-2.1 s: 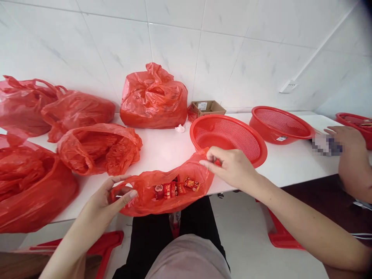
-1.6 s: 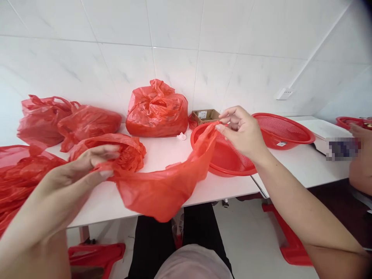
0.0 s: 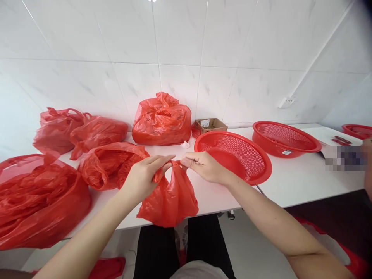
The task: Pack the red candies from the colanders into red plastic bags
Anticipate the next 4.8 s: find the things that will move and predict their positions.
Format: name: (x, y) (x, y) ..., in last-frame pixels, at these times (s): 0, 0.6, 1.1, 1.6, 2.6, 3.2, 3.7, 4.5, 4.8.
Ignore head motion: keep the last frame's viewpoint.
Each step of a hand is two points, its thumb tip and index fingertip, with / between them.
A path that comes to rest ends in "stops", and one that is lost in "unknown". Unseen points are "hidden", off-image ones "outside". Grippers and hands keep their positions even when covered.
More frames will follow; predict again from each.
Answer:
red plastic bag: (170, 198) (168, 185) (172, 191) (176, 195) (181, 194) (164, 206) (163, 202) (174, 194) (169, 186)
left hand: (167, 167)/(175, 161) (150, 162)/(163, 169) (167, 167)/(169, 177) (167, 182)/(171, 174) (175, 180)/(181, 178) (162, 173)/(164, 173) (161, 171)/(162, 169) (166, 169)/(170, 173) (168, 172)/(166, 170)
right hand: (181, 162)/(183, 172) (176, 144)/(182, 150) (168, 176)/(174, 158) (187, 181)/(181, 182) (174, 162)/(171, 167) (172, 160)/(169, 168) (167, 168)/(170, 168) (177, 154)/(173, 160) (179, 173)/(176, 177)

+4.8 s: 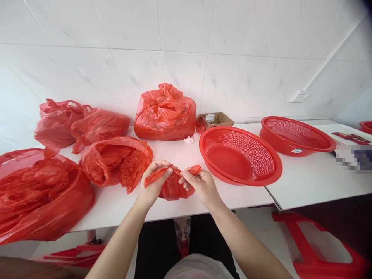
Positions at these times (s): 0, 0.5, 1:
red plastic bag: (173, 185) (171, 192) (173, 193)
left hand: (172, 171)/(169, 169) (177, 186)/(173, 182) (177, 181)/(172, 180)
right hand: (184, 172)/(181, 176) (173, 181)/(171, 170) (175, 184)/(173, 174)

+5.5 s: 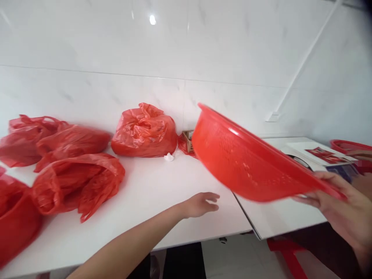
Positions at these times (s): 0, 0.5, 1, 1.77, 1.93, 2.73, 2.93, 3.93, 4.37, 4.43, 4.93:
red plastic bag: hidden hidden hidden (138, 240) (135, 242) (144, 214) (150, 216) (167, 238) (173, 229) (172, 230) (168, 226)
red plastic colander: (256, 159) (217, 172) (208, 168) stops
left hand: (219, 209)/(219, 196) (98, 206)/(101, 199) unknown
right hand: (311, 185)/(316, 176) (237, 196)/(243, 188) (184, 223)/(187, 214) (168, 201)/(171, 195) (164, 203)/(164, 202) (167, 231)/(155, 211) (176, 241)/(165, 246) (219, 174)/(214, 170) (202, 182)/(200, 172) (202, 186)/(198, 174) (204, 174)/(200, 172)

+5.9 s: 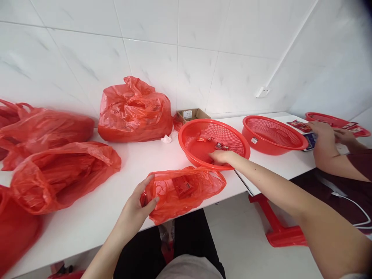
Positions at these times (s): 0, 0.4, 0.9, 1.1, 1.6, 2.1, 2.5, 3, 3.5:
dark red candy with white flower print: (198, 162) (189, 162) (168, 191) stops
small dark wrapped candy: (219, 146) (218, 146) (218, 147) (218, 150) (178, 169) (173, 185) (169, 198) stops
small red wrapped candy: hidden hidden hidden (223, 156) (223, 156) (223, 158) (223, 159) (220, 162) (209, 161)
right hand: (215, 167)/(211, 162) (188, 155)/(188, 151) (220, 155)/(216, 148) (221, 158)/(219, 153) (176, 180)/(182, 171) (183, 159)/(181, 152) (224, 163)/(220, 160) (219, 162)/(216, 159) (217, 169)/(212, 167)

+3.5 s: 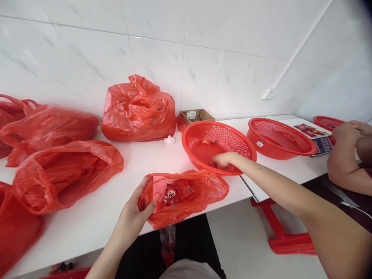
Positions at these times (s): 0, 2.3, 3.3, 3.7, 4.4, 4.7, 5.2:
red plastic bag: (183, 198) (181, 198) (169, 207) (169, 212) (162, 206) (162, 199) (142, 215)
red and gold wrapped candy: (206, 142) (200, 149) hidden hidden hidden hidden hidden
left hand: (156, 196)/(148, 176) (153, 193)/(145, 176) (128, 209)/(119, 184) (112, 255)/(101, 267) (108, 179)/(110, 165) (92, 179)/(97, 178) (161, 164)/(163, 164)
right hand: (221, 172)/(216, 170) (203, 153)/(204, 150) (193, 183)/(187, 174) (222, 197)/(220, 195) (188, 134)/(189, 122) (197, 125)/(197, 118) (129, 157)/(125, 147)

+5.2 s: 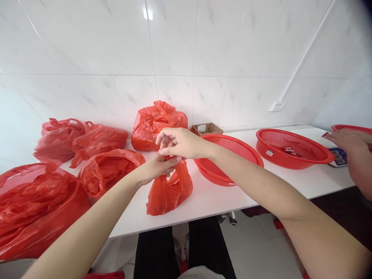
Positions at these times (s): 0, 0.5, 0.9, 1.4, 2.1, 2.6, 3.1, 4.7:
red plastic bag: (170, 191) (169, 191) (174, 194) (181, 185) (178, 210) (169, 199) (171, 204) hidden
left hand: (182, 158)/(182, 161) (173, 169)/(171, 172) (161, 165)/(168, 162) (170, 213)/(170, 221) (173, 184)/(170, 198) (170, 187)/(171, 185) (171, 191)/(171, 190) unknown
right hand: (164, 152)/(161, 146) (170, 162)/(169, 163) (170, 165)/(163, 167) (178, 156)/(180, 161) (170, 173)/(167, 175) (174, 192)/(179, 180) (181, 193)/(175, 192) (183, 198)/(180, 202)

